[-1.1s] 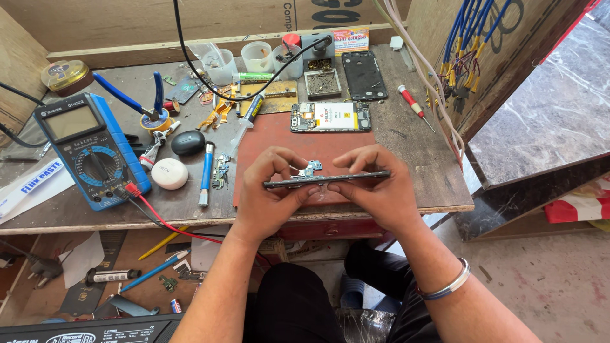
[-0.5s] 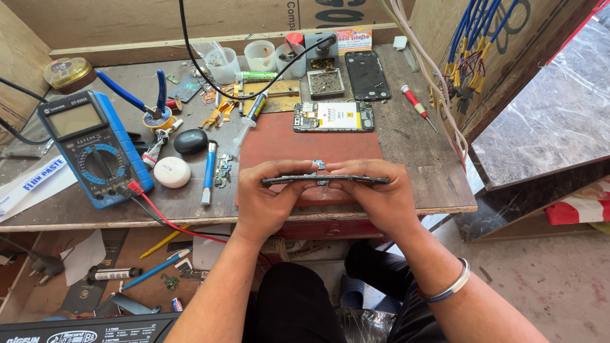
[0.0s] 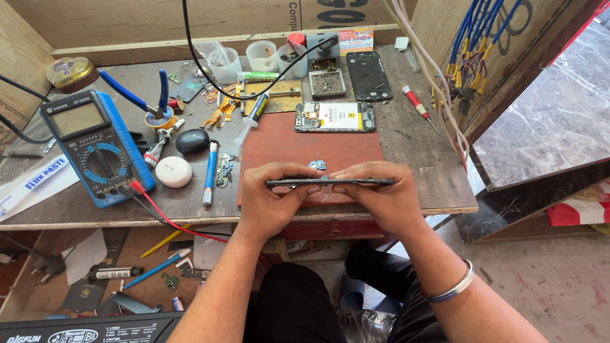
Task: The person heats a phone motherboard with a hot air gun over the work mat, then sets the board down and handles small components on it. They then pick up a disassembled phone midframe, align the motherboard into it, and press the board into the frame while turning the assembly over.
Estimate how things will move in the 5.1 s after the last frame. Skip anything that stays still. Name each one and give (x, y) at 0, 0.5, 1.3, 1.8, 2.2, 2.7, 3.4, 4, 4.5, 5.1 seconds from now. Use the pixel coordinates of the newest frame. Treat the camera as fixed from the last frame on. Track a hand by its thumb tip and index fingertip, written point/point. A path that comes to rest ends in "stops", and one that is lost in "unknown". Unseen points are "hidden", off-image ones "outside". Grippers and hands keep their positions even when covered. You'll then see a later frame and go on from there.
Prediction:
black phone midframe: (330, 181) (329, 180) (323, 169) (313, 179) (306, 177) (320, 166) (338, 162) stops
left hand: (315, 184)/(316, 170) (313, 182)/(312, 172) (311, 171)/(289, 137) (311, 153)/(292, 125) (305, 157)/(305, 141) (313, 169)/(312, 156) (340, 197)/(331, 145) (343, 200)/(331, 145) stops
right hand: (341, 189)/(337, 178) (343, 187)/(339, 178) (336, 187)/(340, 177) (337, 217)/(324, 177) (319, 238)/(311, 182) (317, 232)/(327, 181) (350, 202)/(347, 155) (355, 192)/(346, 153) (356, 187)/(346, 151) (355, 192)/(349, 148)

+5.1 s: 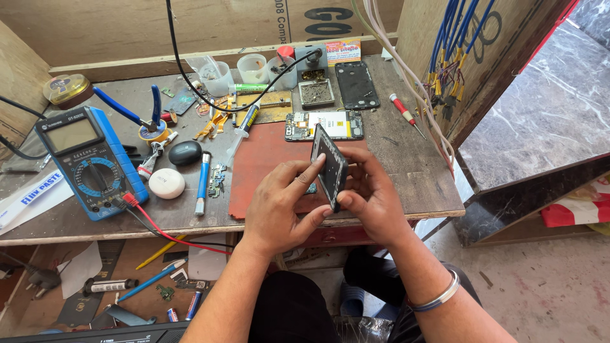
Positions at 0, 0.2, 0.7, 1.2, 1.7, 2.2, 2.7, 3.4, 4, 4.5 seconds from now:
black phone midframe: (329, 168) (330, 166) (328, 155) (325, 157) (322, 158) (314, 151) (312, 150) (316, 147) (315, 152) (314, 159)
left hand: (333, 210)/(322, 154) (334, 214)/(322, 154) (303, 179)/(279, 142) (291, 183)/(267, 137) (290, 184)/(266, 137) (286, 177)/(257, 132) (283, 171)/(260, 131) (287, 171)/(266, 130) (286, 169)/(264, 143) (276, 169)/(261, 154)
right hand: (343, 198)/(338, 155) (347, 204)/(343, 156) (382, 168)/(360, 148) (380, 162)/(368, 127) (369, 164)/(369, 125) (373, 178)/(367, 122) (377, 171)/(363, 124) (363, 157)/(363, 117) (355, 162)/(362, 119) (353, 169)/(361, 124)

